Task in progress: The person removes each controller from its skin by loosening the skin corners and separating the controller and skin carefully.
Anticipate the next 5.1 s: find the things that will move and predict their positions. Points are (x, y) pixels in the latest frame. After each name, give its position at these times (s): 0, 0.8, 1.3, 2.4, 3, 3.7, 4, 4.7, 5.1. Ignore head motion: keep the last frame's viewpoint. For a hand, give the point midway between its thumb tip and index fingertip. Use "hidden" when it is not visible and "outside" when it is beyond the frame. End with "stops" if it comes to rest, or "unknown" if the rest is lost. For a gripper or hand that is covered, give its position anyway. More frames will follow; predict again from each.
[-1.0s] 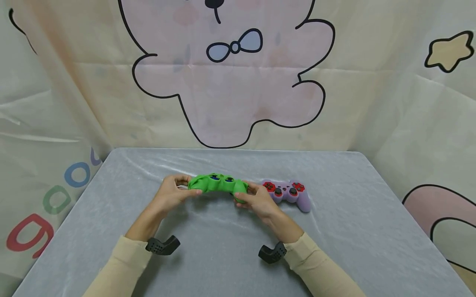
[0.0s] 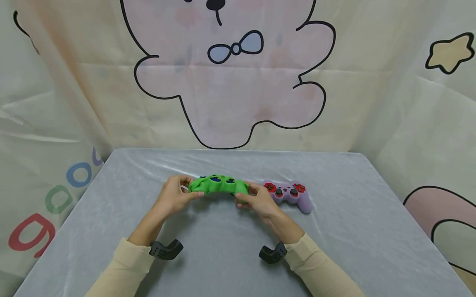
green silicone controller skin: (219, 185) (218, 185) (220, 187) (223, 192) (225, 194) (222, 200) stops
dark blue game controller: (219, 182) (218, 182) (218, 185) (217, 190) (219, 190) (216, 192) stops
right hand: (241, 189) (242, 189) (241, 190) (238, 193) (237, 195) (237, 195) (237, 195) (238, 194) (239, 198)

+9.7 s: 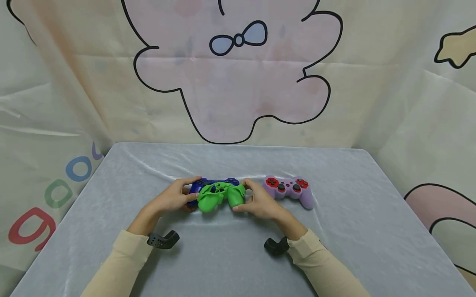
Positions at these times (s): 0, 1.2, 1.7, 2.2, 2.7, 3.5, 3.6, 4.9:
green silicone controller skin: (221, 194) (221, 184) (223, 185) (223, 184) (224, 185) (225, 190) stops
right hand: (238, 200) (239, 189) (241, 188) (239, 190) (240, 189) (240, 198) stops

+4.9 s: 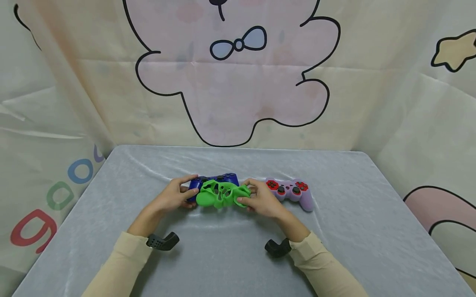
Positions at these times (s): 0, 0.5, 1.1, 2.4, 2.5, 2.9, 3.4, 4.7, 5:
green silicone controller skin: (222, 194) (225, 194) (231, 192) (229, 187) (228, 187) (223, 185) (223, 187) (225, 182) (226, 178)
dark blue game controller: (213, 183) (212, 186) (210, 190) (212, 194) stops
left hand: (201, 184) (200, 185) (199, 188) (218, 185) (217, 186) (212, 182) (208, 182) (203, 181) (204, 181)
right hand: (241, 197) (240, 195) (240, 193) (244, 186) (244, 186) (243, 182) (242, 179) (252, 177) (255, 177)

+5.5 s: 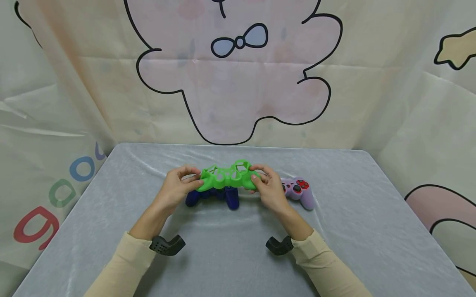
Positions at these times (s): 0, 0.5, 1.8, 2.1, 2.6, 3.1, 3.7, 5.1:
green silicone controller skin: (228, 177) (229, 179) (227, 170) (224, 174) (226, 176) (225, 176) (228, 177) (188, 179)
left hand: (205, 178) (207, 179) (206, 170) (202, 166) (207, 167) (205, 169) (205, 169) (170, 174)
right hand: (254, 173) (255, 165) (257, 167) (253, 170) (251, 171) (252, 170) (251, 170) (213, 176)

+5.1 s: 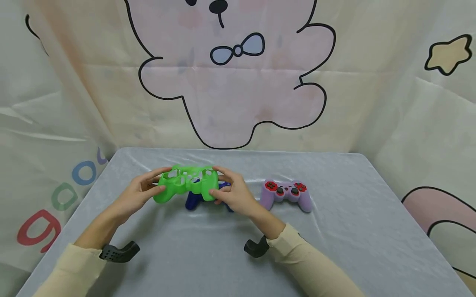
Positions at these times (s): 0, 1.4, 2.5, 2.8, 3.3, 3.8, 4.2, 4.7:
green silicone controller skin: (188, 181) (145, 193) (135, 196) stops
left hand: (170, 177) (125, 187) (116, 189) (117, 191) (118, 192) (115, 193) (111, 191) (111, 184)
right hand: (213, 179) (171, 193) (160, 197) (160, 198) (159, 199) (160, 199) (165, 202) (190, 199)

